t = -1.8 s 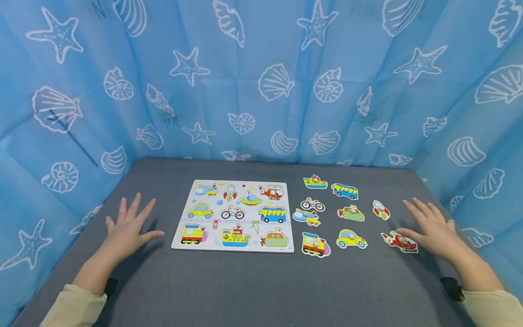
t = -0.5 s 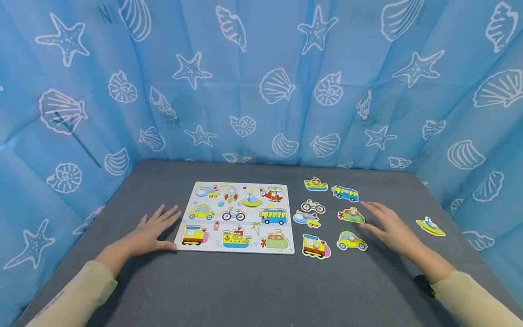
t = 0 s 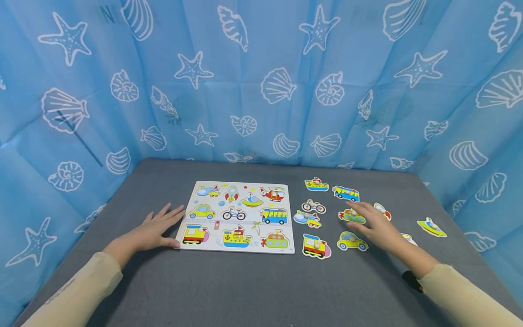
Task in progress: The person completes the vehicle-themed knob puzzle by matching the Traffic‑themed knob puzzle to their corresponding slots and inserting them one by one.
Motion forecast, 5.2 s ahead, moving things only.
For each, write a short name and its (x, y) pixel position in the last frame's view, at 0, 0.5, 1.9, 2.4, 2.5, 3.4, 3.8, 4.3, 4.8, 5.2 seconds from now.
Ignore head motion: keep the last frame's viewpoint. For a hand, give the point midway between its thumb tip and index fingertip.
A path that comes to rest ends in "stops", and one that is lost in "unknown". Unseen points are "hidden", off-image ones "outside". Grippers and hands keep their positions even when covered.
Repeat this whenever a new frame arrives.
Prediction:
blue and yellow airplane puzzle piece: (307, 219) (307, 219) (307, 219) (307, 218) (307, 219) (307, 219) (306, 220) (304, 213) (295, 206) (285, 204)
right hand: (352, 214) (339, 214) (311, 215) (310, 217) (310, 218) (310, 220) (309, 220) (308, 212) (298, 203) (289, 201)

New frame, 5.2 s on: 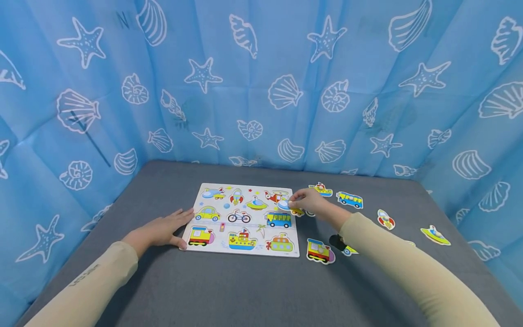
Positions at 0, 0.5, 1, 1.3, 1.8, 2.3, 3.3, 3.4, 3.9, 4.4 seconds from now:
blue and yellow airplane puzzle piece: (290, 207) (281, 207) (272, 205) (267, 204) (261, 204) (254, 203) (236, 198) (234, 199) (228, 195) (220, 195)
right hand: (294, 205) (285, 205) (277, 202) (272, 202) (265, 200) (257, 199) (239, 195) (237, 195) (232, 192) (224, 192)

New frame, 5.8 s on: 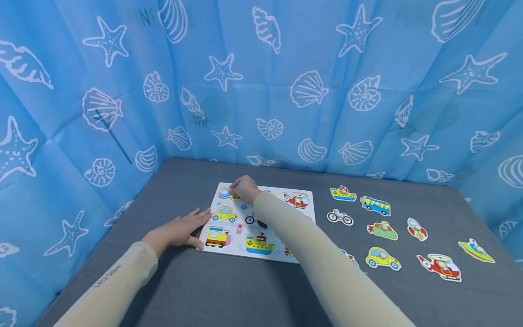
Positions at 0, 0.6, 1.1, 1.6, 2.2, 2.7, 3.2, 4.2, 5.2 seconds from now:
right hand: (234, 189) (233, 190) (233, 191) (247, 184) (272, 185) (291, 188) (305, 190) (366, 201) (416, 215)

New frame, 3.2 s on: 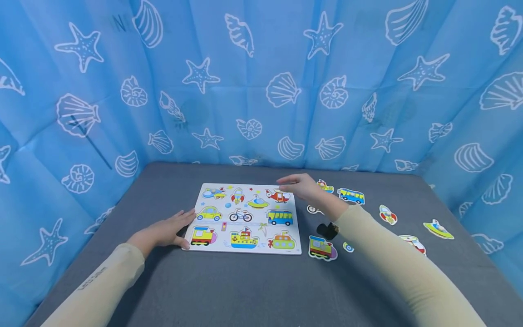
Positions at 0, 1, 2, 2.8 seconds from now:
right hand: (284, 185) (339, 191) (384, 202) (396, 210)

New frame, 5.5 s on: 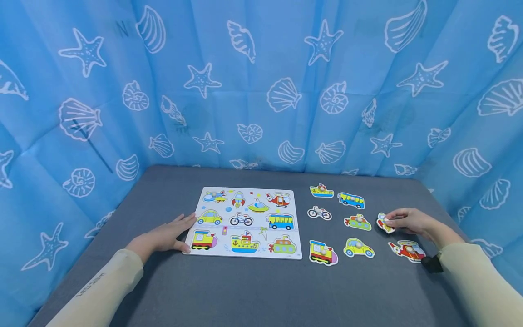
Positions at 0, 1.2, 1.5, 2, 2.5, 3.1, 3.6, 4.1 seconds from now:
red-finned rocket puzzle piece: (385, 223) (354, 214) (347, 211) (334, 208) (322, 206) (307, 203) (298, 201) (287, 198)
right hand: (390, 221) (357, 213) (349, 210) (337, 207) (326, 204) (311, 202) (302, 199) (291, 197)

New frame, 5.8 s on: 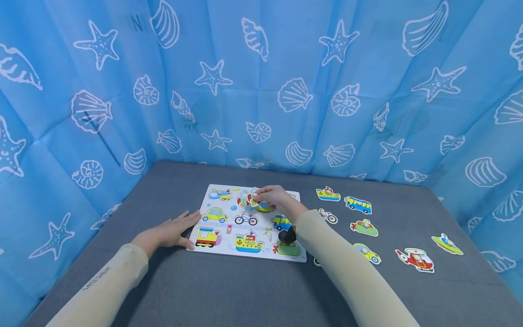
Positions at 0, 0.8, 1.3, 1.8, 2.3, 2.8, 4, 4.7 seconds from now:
red-finned rocket puzzle piece: (254, 199) (245, 199) stops
right hand: (259, 196) (251, 197) (248, 198) (248, 199) (253, 194) (264, 194) (299, 198) (314, 201)

